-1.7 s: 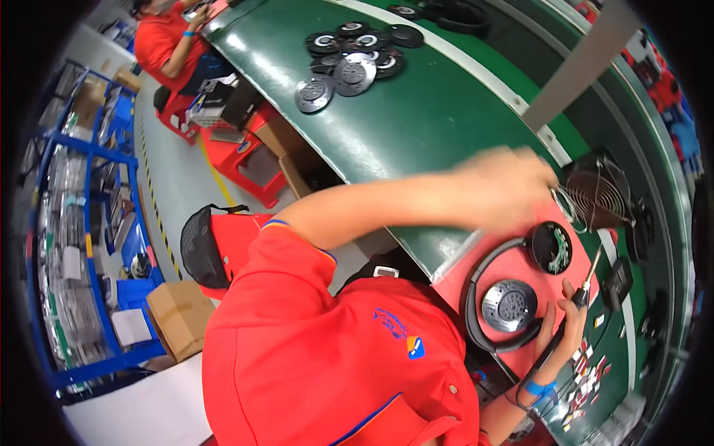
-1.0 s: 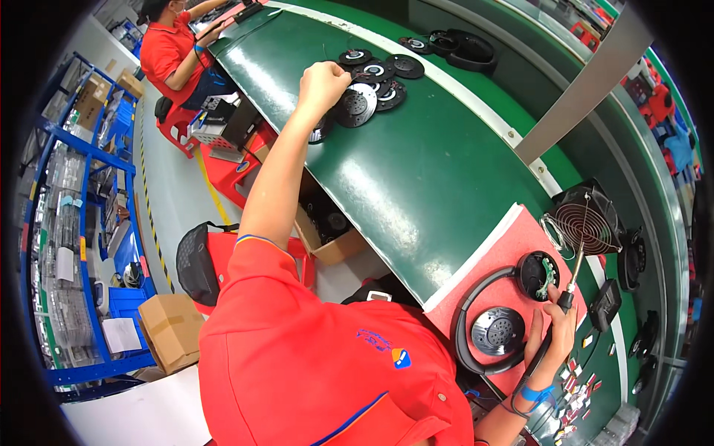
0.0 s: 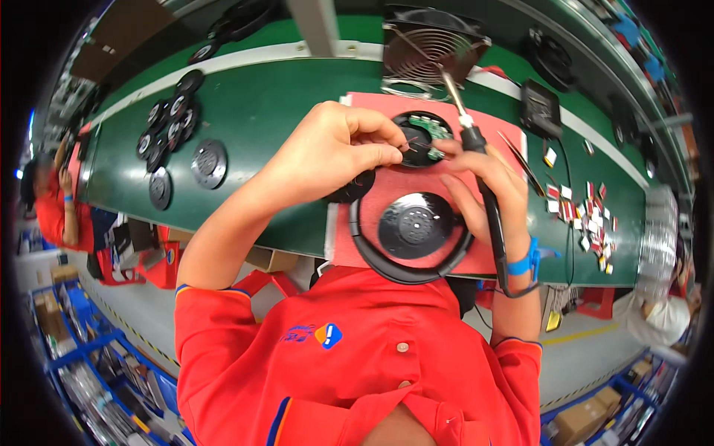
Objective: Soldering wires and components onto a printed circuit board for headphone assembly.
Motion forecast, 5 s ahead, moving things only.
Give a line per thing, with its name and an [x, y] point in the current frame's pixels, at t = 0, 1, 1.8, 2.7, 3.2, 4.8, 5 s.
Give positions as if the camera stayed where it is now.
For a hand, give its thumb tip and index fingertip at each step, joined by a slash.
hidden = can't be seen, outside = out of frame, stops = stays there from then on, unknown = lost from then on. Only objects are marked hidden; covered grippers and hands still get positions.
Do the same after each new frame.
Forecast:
soldering iron: [474, 143] [484, 123] [484, 124] [481, 124] [482, 124] [491, 166] [483, 169]
round black speaker disc: [348, 181] [370, 201] stops
left hand: [395, 155]/[398, 149] [439, 146]/[434, 148] [439, 157]/[436, 152] [436, 149]/[432, 150] [436, 150]/[433, 148] [418, 134]/[418, 132] [417, 132]/[418, 131]
right hand: [449, 179]/[455, 165] [452, 156]/[463, 141] [450, 158]/[463, 141] [446, 161]/[464, 143] [448, 158]/[462, 140] [498, 166]/[490, 169] [491, 167]/[484, 175]

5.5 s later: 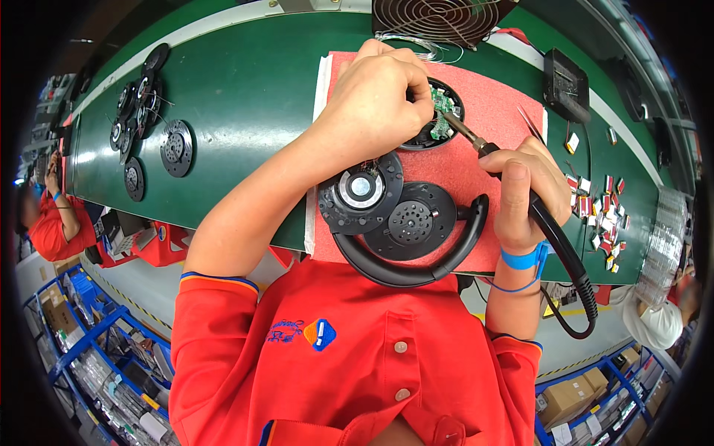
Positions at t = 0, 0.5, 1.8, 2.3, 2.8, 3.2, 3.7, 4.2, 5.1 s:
right hand: [498, 156]/[491, 162] [497, 155]/[490, 161] [510, 156]/[494, 163] [510, 159]/[497, 167] [510, 155]/[495, 164] [513, 158]/[497, 167] [510, 159]/[494, 168] [526, 166]/[507, 171] [503, 161]/[491, 170]

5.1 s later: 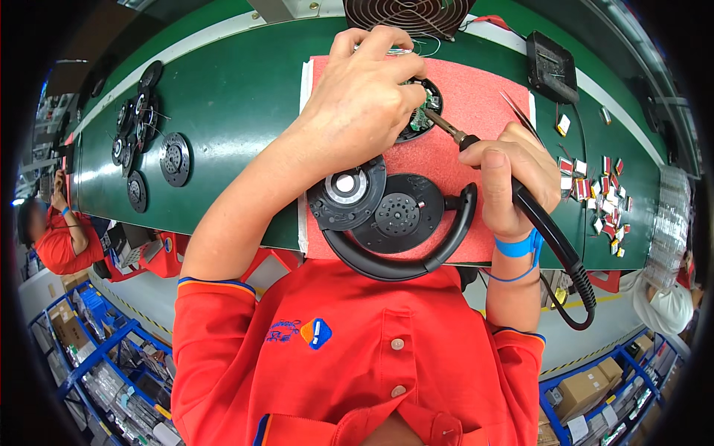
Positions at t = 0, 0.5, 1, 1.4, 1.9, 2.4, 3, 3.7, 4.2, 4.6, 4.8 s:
soldering iron: [474, 147] [470, 145] [563, 138] [578, 125] [602, 136] [515, 91] [509, 84] [545, 82] [503, 152] [482, 155] [474, 153]
small silver battery with wires: hidden hidden hidden hidden hidden [428, 150] [410, 137] [392, 137] [382, 138] stops
left hand: [406, 106]/[404, 102] [406, 105]/[404, 101] [402, 105]/[404, 100] [397, 103]/[401, 100] [398, 86]/[396, 78] [445, 124]/[463, 117] [438, 113]/[442, 117] [388, 112]/[389, 108] stops
right hand: [483, 144]/[474, 156] [482, 143]/[469, 154] [576, 164]/[555, 141] [554, 124]/[572, 116] [578, 134]/[587, 127] [455, 119]/[476, 111] [456, 114]/[485, 98] [531, 124]/[538, 90] [540, 160]/[507, 156] [502, 147]/[486, 158] [483, 142]/[475, 157]

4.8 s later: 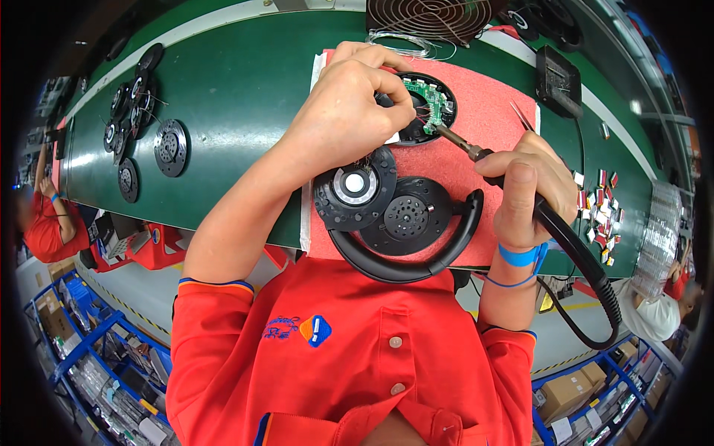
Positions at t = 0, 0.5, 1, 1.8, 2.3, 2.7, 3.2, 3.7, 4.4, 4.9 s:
soldering iron: [491, 162] [489, 160] [484, 157] [490, 160] [503, 162] [500, 162] [488, 162] [485, 159] [536, 165] [492, 244]
black headphones with open earcup: [407, 186] [407, 186] [407, 186] [407, 186] [407, 186] [407, 186] [407, 186] [407, 186] [407, 186] [422, 183]
small silver battery with wires: [393, 138] [394, 138] [396, 136] [397, 137] [390, 110] hidden hidden hidden hidden [404, 110]
left hand: [399, 110]/[403, 107] [401, 110]/[405, 107] [403, 109]/[404, 105] [401, 109]/[402, 107] [411, 109]/[411, 103] [413, 115]/[415, 109] [412, 114]/[410, 112] [412, 113]/[410, 112] [410, 113]/[411, 109] [355, 48]/[346, 43]
right hand: [502, 153]/[490, 166] [501, 151]/[486, 163] [508, 149]/[486, 159] [500, 150]/[489, 163] [523, 152]/[503, 165] [519, 153]/[500, 166] [497, 150]/[487, 165] [494, 149]/[483, 164] [526, 225]/[512, 179] [447, 270]/[474, 269]

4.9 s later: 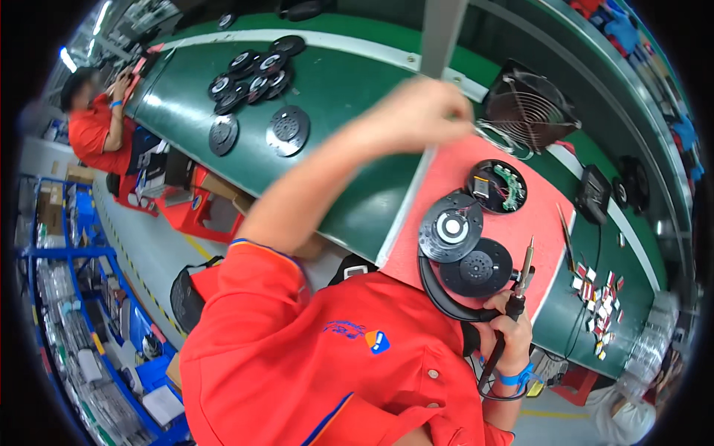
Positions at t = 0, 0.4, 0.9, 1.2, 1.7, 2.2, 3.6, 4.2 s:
soldering iron: [515, 306] [629, 307] [612, 150] [636, 202] [609, 256] [559, 246] [540, 219] [535, 220]
black headphones with open earcup: [477, 245] [619, 231] [598, 120] [607, 137] stops
black headphones with open earcup: [307, 7] [307, 7] [311, 12] outside [490, 236] [483, 229] stops
round black speaker disc: [451, 227] [607, 186] [586, 98] [590, 107] [590, 107] [590, 107] hidden hidden
round black speaker disc: [223, 134] [223, 134] [223, 134] [223, 134] [223, 134] [223, 134] [304, 113] [296, 104]
small silver battery with wires: [481, 186] [635, 181] hidden hidden hidden hidden hidden hidden
left hand: [464, 128]/[456, 121] [279, 23]/[275, 20] [286, 25]/[290, 19] outside [472, 189]/[467, 168] [496, 195]/[501, 180] [328, 125]/[309, 97] [317, 107]/[319, 100]
right hand: [474, 322]/[498, 322] [586, 301]/[609, 313] [598, 150]/[609, 145] [613, 215]/[622, 211] [577, 261]/[589, 265] [532, 261]/[545, 260] [520, 231]/[525, 229] [509, 234]/[517, 230]

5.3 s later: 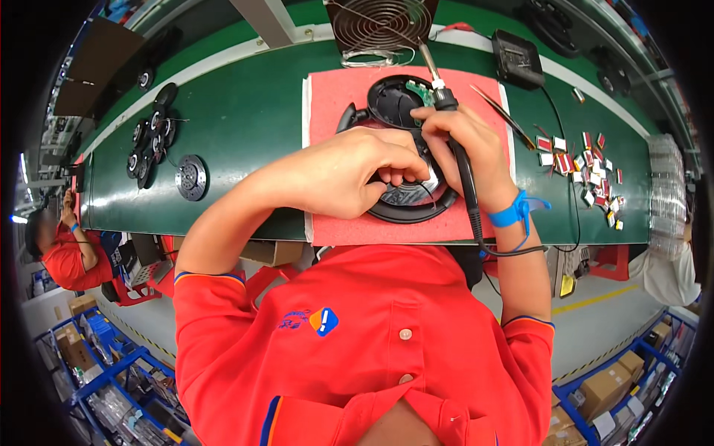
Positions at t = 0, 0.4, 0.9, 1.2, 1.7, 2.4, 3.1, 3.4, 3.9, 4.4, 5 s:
soldering iron: [446, 105] [457, 104] [495, 101] [490, 74] [463, 75] [478, 75] [479, 76] [480, 75] [495, 75] [493, 75] [486, 74]
round black speaker disc: [283, 137] [349, 143] [372, 175] [372, 172] [373, 157] stops
left hand: [387, 187]/[418, 180] [425, 184]/[429, 173] [412, 132]/[409, 126] [419, 123]/[415, 118] [422, 97]/[419, 96] [429, 108]/[426, 105] [427, 106]/[427, 108] [432, 103]/[431, 106] [431, 94]/[432, 99] [436, 105]/[437, 109] [434, 102]/[436, 105]
right hand: [434, 136]/[435, 130] [443, 133]/[444, 126] [468, 133]/[474, 122] [455, 113]/[468, 100] [437, 116]/[445, 99] [442, 113]/[456, 93] [441, 112]/[455, 94] [443, 112]/[457, 91] [453, 104]/[471, 88] [449, 110]/[468, 91] [445, 110]/[464, 87]

